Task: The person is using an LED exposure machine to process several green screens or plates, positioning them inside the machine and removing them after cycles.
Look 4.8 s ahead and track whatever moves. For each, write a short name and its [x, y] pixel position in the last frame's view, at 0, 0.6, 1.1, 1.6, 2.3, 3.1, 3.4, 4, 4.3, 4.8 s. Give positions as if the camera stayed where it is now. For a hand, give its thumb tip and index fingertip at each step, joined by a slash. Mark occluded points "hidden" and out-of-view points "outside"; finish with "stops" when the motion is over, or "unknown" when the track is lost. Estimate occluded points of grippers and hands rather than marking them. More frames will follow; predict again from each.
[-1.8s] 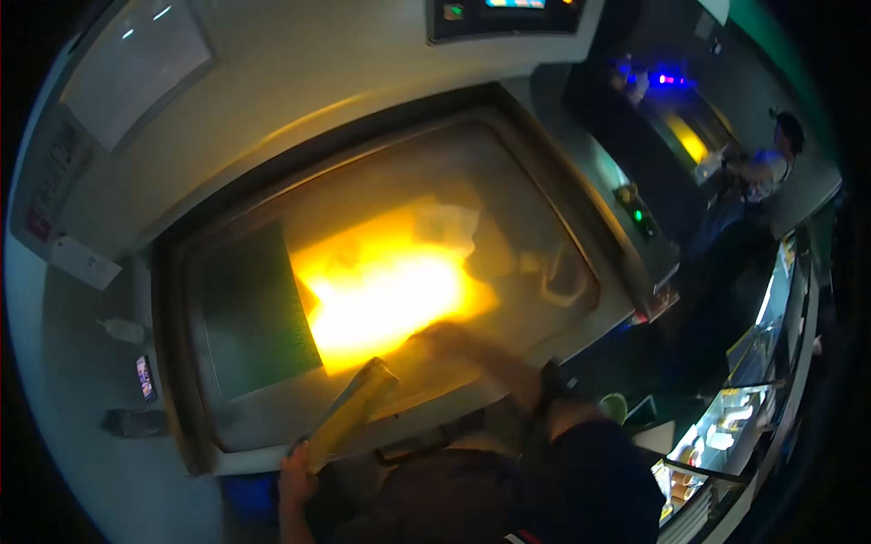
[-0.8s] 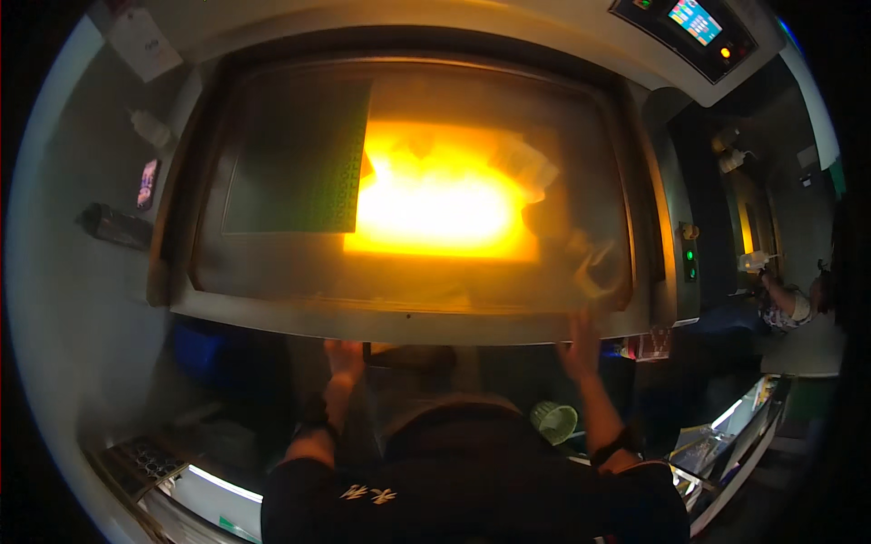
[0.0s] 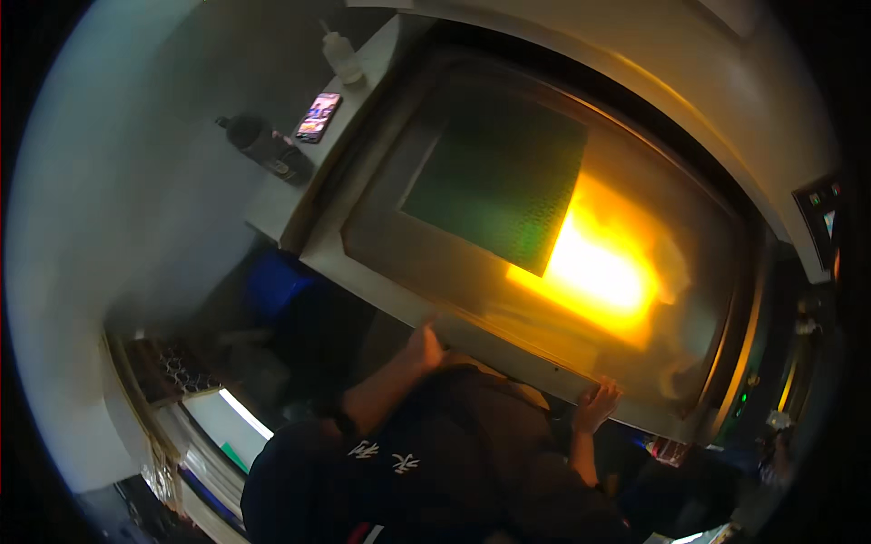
dark plate: hidden hidden hidden [598, 117] [598, 117] [485, 216] [475, 190] [574, 357] [519, 473] [312, 490]
dark plate: hidden hidden hidden [697, 188] [697, 188] [626, 284] [632, 260] [592, 377] [516, 487] [308, 502]
glass exposure frame with hinged lid: [551, 231] [563, 218] [577, 193] hidden hidden hidden hidden hidden hidden hidden
glass exposure frame with hinged lid: hidden hidden [637, 131] [637, 131] [635, 283] [576, 155] stops
left hand: [439, 315]/[448, 316] [432, 314]/[441, 309] [449, 358]/[457, 350] [538, 280]/[547, 282] [515, 349]/[526, 370] [455, 219]/[417, 192] [415, 199]/[412, 187] [476, 294]/[500, 271] [501, 389]/[504, 386] outside
right hand: [588, 389]/[604, 380] [613, 344]/[623, 335] [629, 260]/[643, 251] [591, 424]/[593, 417] [547, 414]/[544, 401] [672, 349]/[680, 358] [655, 357]/[659, 373] [536, 443]/[531, 439] [427, 520]/[430, 513] [285, 473]/[287, 465]

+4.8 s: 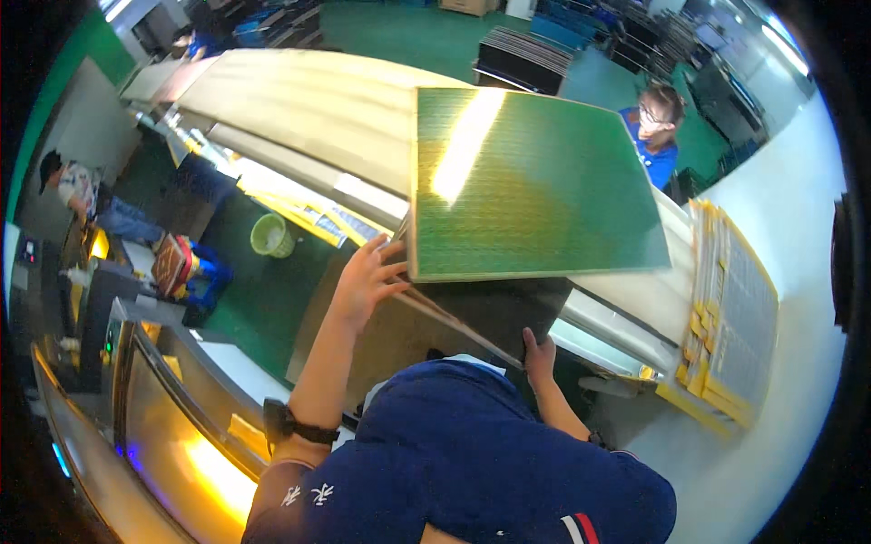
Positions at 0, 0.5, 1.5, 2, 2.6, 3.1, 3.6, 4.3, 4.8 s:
yellow squeegee: [249, 435] [249, 435] hidden hidden hidden hidden hidden hidden [274, 355]
green circuit board: [531, 188] [415, 239] outside outside stops
glass exposure frame with hinged lid: [177, 456] [177, 456] [177, 456] outside [276, 528] [280, 520] [283, 507] stops
left hand: [384, 259]/[388, 239] [295, 339]/[299, 315] [314, 531]/[307, 539] outside [278, 486]/[266, 480] [309, 525]/[307, 540] [306, 501]/[316, 539] [312, 501]/[323, 541] outside
right hand: [526, 329]/[528, 329] [510, 359]/[530, 370] [247, 488]/[241, 479] unknown

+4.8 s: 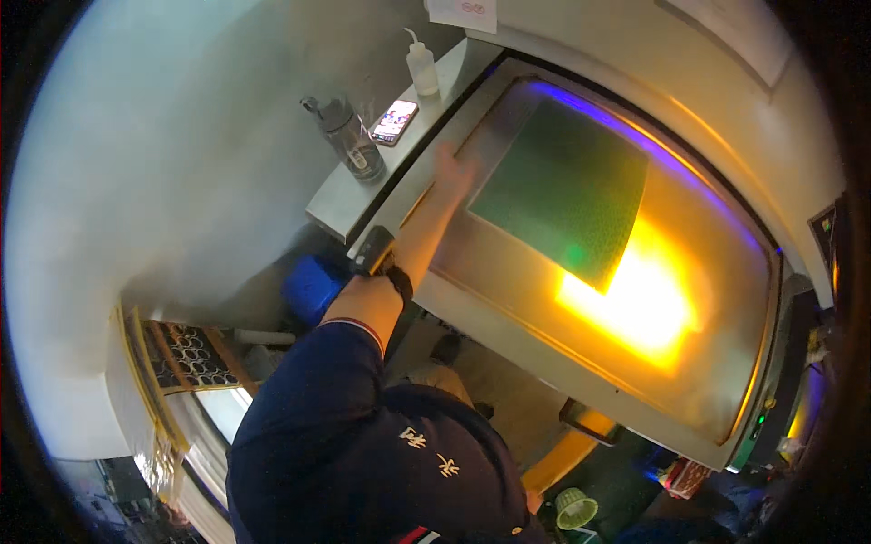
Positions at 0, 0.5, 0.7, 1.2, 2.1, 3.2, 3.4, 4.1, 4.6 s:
yellow squeegee: [565, 456] [593, 528] [648, 483] [537, 322] [603, 130] [533, 331] [556, 291] [618, 156] [553, 333]
left hand: [483, 161]/[454, 146] [418, 105]/[402, 109] [508, 151]/[493, 128] [476, 310]/[500, 290] [542, 110]/[553, 104] [471, 307]/[506, 284] [510, 260]/[539, 239] [583, 126]/[600, 121] [484, 288]/[506, 274]
right hand: [526, 490]/[535, 486] [548, 509]/[556, 506] [589, 505]/[599, 499] [585, 372]/[581, 345] [642, 157]/[622, 131] [579, 360]/[582, 331] [612, 318]/[609, 291] [659, 180]/[652, 154] [594, 335]/[596, 312]

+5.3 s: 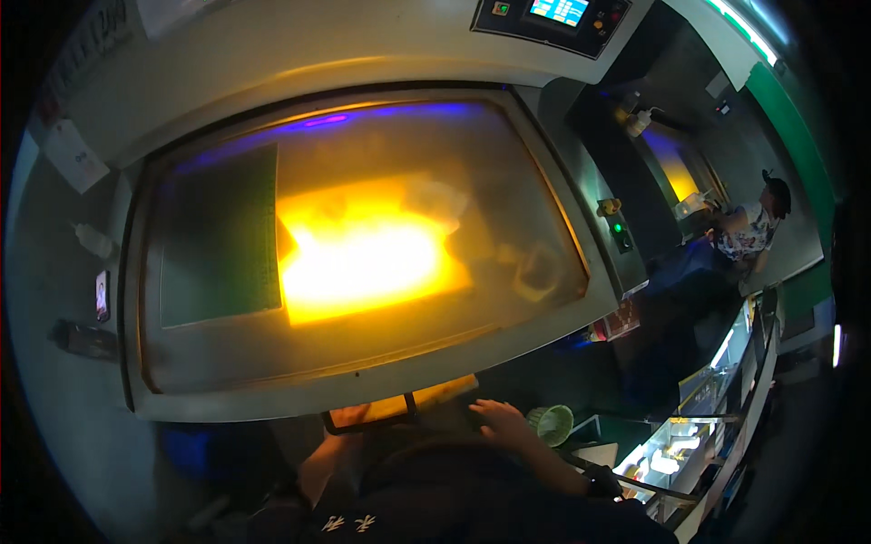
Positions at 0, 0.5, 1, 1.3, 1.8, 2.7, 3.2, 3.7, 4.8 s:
yellow squeegee: [408, 401] hidden hidden hidden hidden hidden [381, 348] stops
left hand: [360, 423]/[367, 403] [344, 405]/[336, 387] [338, 410]/[316, 399] [343, 406]/[305, 396] [325, 425]/[309, 412] [123, 282]/[115, 287] [155, 282]/[150, 274] [232, 412]/[204, 387] [281, 398]/[233, 385]
right hand: [485, 432]/[474, 412] [576, 348]/[579, 330] [603, 248]/[622, 238] [598, 249]/[617, 238] [546, 247]/[558, 219] [393, 339]/[401, 312] [471, 356]/[485, 331] [601, 258]/[631, 245] [529, 234]/[535, 198]

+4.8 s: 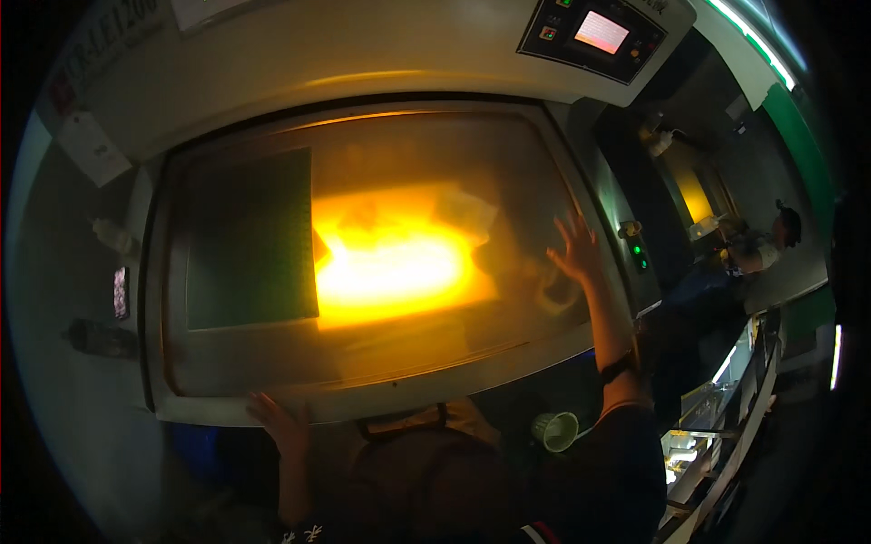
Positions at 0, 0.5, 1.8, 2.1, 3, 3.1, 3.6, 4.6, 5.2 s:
green circuit board: hidden hidden hidden hidden [165, 319] [165, 319] [288, 318] [254, 318] outside
glass exposure frame with hinged lid: hidden hidden [359, 212] [358, 202] [337, 260] [322, 265] [271, 250] [355, 211] [355, 211]
left hand: [306, 406]/[259, 394] [313, 440]/[281, 445] [359, 439]/[344, 440] unknown
right hand: [550, 253]/[557, 219] [589, 78]/[597, 61] [426, 208]/[421, 180] [373, 262]/[364, 233] [392, 406]/[414, 393] [368, 406]/[384, 390] [346, 311]/[366, 289] [375, 375]/[384, 380] outside

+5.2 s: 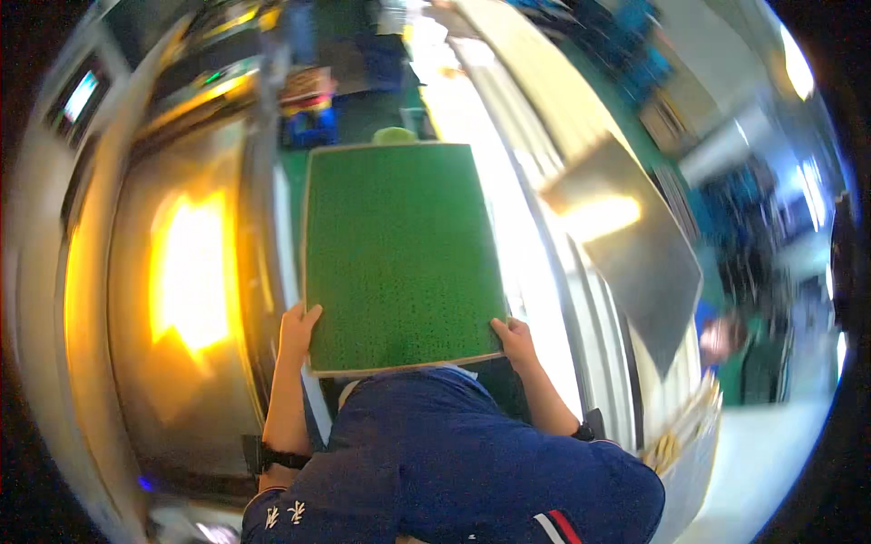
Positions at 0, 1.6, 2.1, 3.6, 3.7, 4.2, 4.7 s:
green circuit board: [401, 258] [578, 290] hidden hidden hidden hidden hidden
dark plate: [633, 245] [213, 282] [189, 364] [175, 364] stops
glass exposure frame with hinged lid: [184, 286] [184, 286] [184, 286] [195, 318] [197, 317] [200, 321] [193, 328]
left hand: [322, 313]/[322, 310] [243, 356]/[242, 351] [236, 360]/[224, 362] [203, 501]/[212, 517] [206, 509]/[217, 529] [206, 380]/[192, 388] [238, 358]/[215, 362]
right hand: [493, 325]/[489, 331] [421, 342]/[421, 345] [307, 326]/[309, 329] [316, 255]/[299, 239] [317, 255]/[300, 238] [322, 247]/[310, 224] [307, 263]/[298, 251]

